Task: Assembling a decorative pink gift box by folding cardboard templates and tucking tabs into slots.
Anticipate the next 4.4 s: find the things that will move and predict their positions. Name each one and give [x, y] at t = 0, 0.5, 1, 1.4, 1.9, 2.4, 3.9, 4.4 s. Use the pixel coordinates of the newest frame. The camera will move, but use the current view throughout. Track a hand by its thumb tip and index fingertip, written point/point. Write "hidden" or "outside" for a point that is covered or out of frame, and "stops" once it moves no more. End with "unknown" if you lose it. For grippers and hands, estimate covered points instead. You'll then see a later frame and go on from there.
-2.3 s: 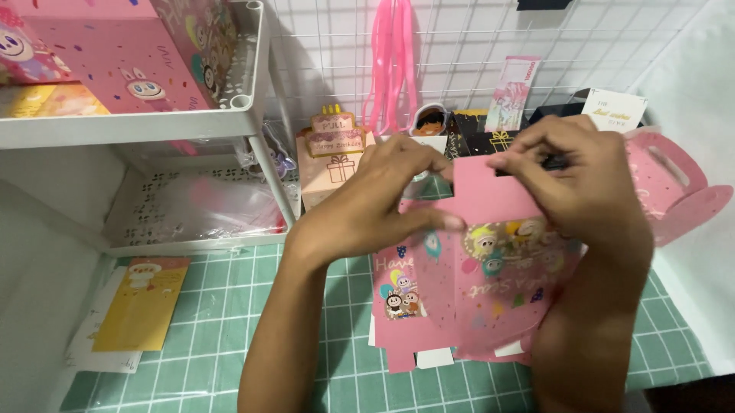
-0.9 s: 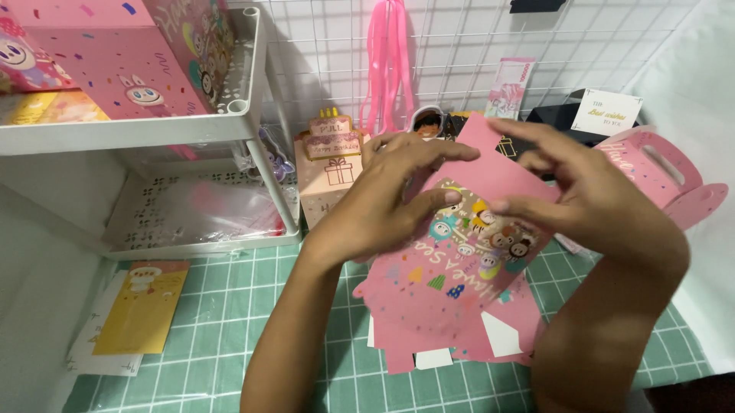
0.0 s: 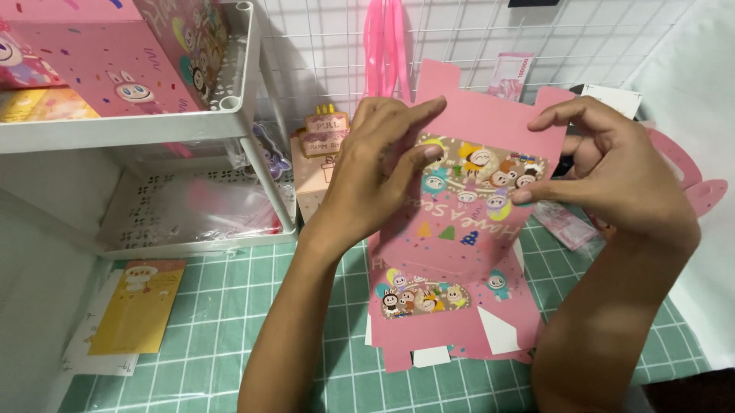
pink cartoon gift box: [477, 189] [482, 193] [481, 190] [478, 189] [466, 238] [477, 286] [463, 183] [451, 218]
left hand: [437, 150]/[441, 102] [449, 179]/[440, 123] [451, 191]/[451, 108] [448, 191]/[449, 128] [419, 214]/[415, 203] [443, 241]/[425, 157] [456, 203]/[467, 111] [450, 211]/[458, 172]
right hand: [517, 199]/[539, 135] [517, 195]/[527, 116] [516, 197]/[530, 111] [512, 195]/[515, 127] [496, 233]/[487, 179] [489, 199]/[479, 186] [468, 182]/[470, 196] [462, 199]/[470, 200]

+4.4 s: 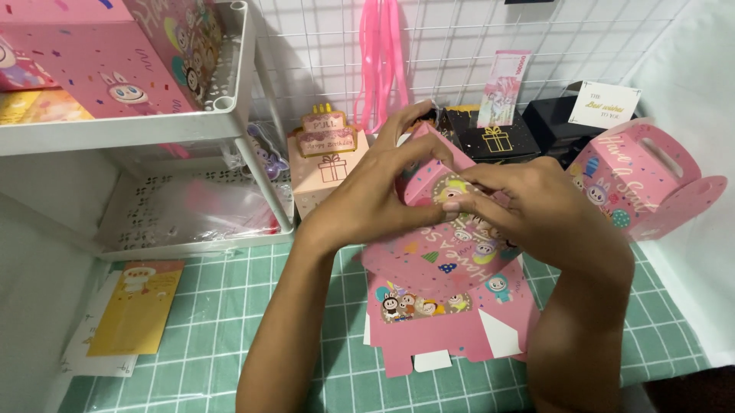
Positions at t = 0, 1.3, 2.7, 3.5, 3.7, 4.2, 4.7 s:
pink cartoon gift box: [446, 218] [464, 186] [445, 192] [472, 187] [475, 199] [468, 199] [481, 206]
left hand: [444, 211]/[452, 172] [405, 198]/[423, 214] [439, 205]/[439, 206] [450, 196]/[421, 133] [448, 217]/[423, 166] [434, 182]/[435, 167] [494, 199]/[443, 200]
right hand: [457, 199]/[465, 200] [491, 214]/[488, 196] [505, 228]/[501, 175] [530, 185]/[499, 142] [525, 149]/[517, 135] [509, 146]/[525, 133] [502, 151]/[508, 136]

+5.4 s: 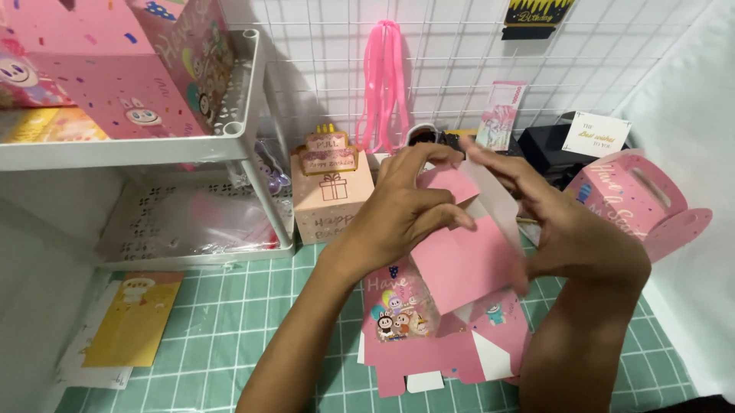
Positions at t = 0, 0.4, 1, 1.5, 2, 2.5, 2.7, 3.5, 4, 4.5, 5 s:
pink cartoon gift box: [465, 247] [462, 249] [461, 254] [460, 258] [460, 259] [459, 257] [463, 258] [462, 243] [449, 231] [446, 247] [446, 248]
left hand: [467, 216]/[466, 226] [459, 213]/[467, 221] [458, 292]/[453, 248] [449, 313]/[456, 252] [441, 308]/[458, 258] [444, 311]/[452, 224] [444, 338]/[455, 229] [425, 320]/[448, 203] [421, 276]/[431, 166] [422, 295]/[436, 181] [428, 296]/[442, 190]
right hand: [493, 284]/[471, 147] [506, 257]/[482, 171] [495, 255]/[471, 212] [489, 281]/[463, 227] [493, 286]/[469, 225] [493, 281]/[471, 223] [491, 272]/[469, 218] [479, 237]/[480, 180] [482, 235]/[481, 182] [494, 270]/[481, 213] [500, 285]/[477, 227]

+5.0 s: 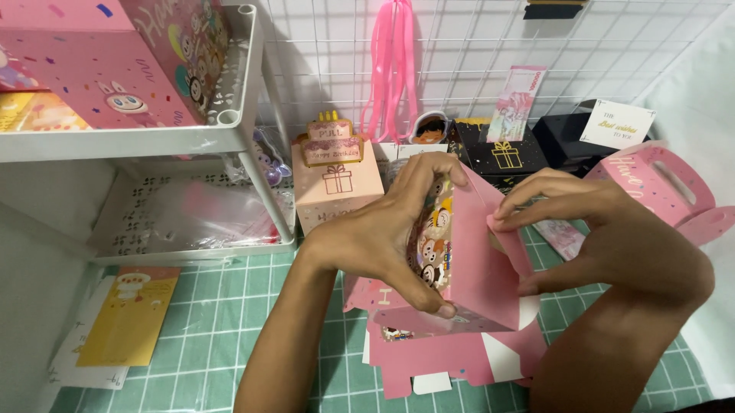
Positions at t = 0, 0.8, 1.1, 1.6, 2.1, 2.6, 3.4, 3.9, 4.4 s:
pink cartoon gift box: [465, 255] [467, 257] [471, 261] [473, 269] [465, 269] [467, 266] [482, 206] [479, 178] [459, 261]
left hand: [446, 310]/[464, 191] [449, 318]/[472, 211] [452, 324]/[479, 217] [448, 328]/[474, 229] [445, 331]/[463, 224] [439, 331]/[461, 220] [423, 170]/[413, 97] [380, 141]/[392, 136] [422, 229]/[418, 207]
right hand: [522, 294]/[499, 231] [513, 285]/[492, 233] [514, 292]/[494, 244] [521, 307]/[501, 264] [484, 299]/[472, 253] [483, 294]/[473, 247] [531, 316]/[551, 122] [561, 166]/[557, 177] [481, 219]/[526, 235]

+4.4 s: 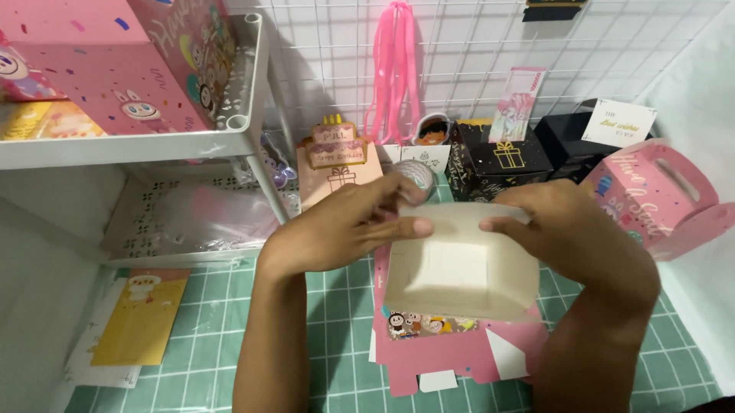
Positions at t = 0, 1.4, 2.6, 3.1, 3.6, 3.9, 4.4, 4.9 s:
pink cartoon gift box: [462, 259] [434, 267] [458, 297] [456, 282] [438, 257] [434, 261] [441, 266] [446, 269]
left hand: [425, 228]/[421, 207] [394, 225]/[399, 221] [465, 255]/[458, 240] [426, 307]/[430, 296] [411, 282]/[418, 266] [415, 275]/[417, 263] [422, 278]/[426, 260] [425, 270]/[403, 289]
right hand: [483, 218]/[528, 234] [438, 296]/[457, 288] [487, 291]/[486, 293] [479, 292]/[485, 284] [461, 270]/[480, 252] [463, 280]/[459, 272] [457, 288]/[466, 264] [458, 290]/[465, 263]

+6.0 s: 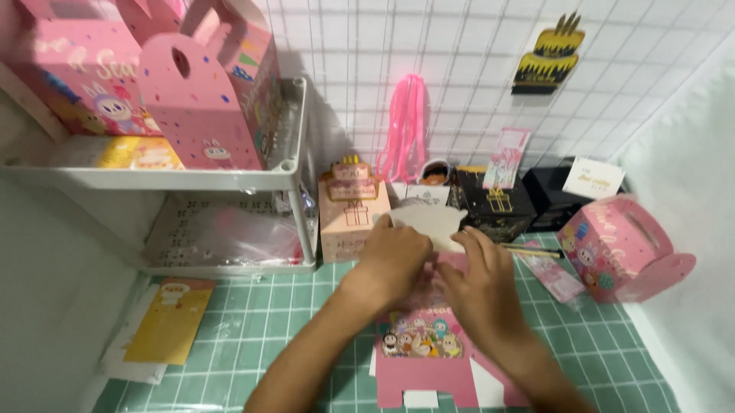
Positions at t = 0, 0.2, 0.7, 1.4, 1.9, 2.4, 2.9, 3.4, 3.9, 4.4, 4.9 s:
pink cartoon gift box: [432, 264] [428, 274] [441, 274] [446, 263] [444, 261] [439, 261] [436, 263] stops
left hand: [426, 266]/[419, 275] [421, 274]/[413, 280] [420, 276]/[414, 287] [420, 274]/[417, 275] [417, 274]/[413, 271] [411, 276]/[411, 279] [409, 271]/[403, 272] [409, 269]/[410, 274] [403, 274]/[406, 278] [401, 274]/[403, 278] [400, 267]/[394, 276]
right hand: [439, 268]/[456, 236] [444, 289]/[446, 279] [443, 280]/[445, 299] [453, 279]/[450, 283] [437, 294]/[445, 282] [439, 295]/[438, 281] [450, 295]/[453, 288] [446, 276]/[434, 260] [450, 280]/[444, 280] [444, 302]/[446, 290] [438, 308]/[445, 289]

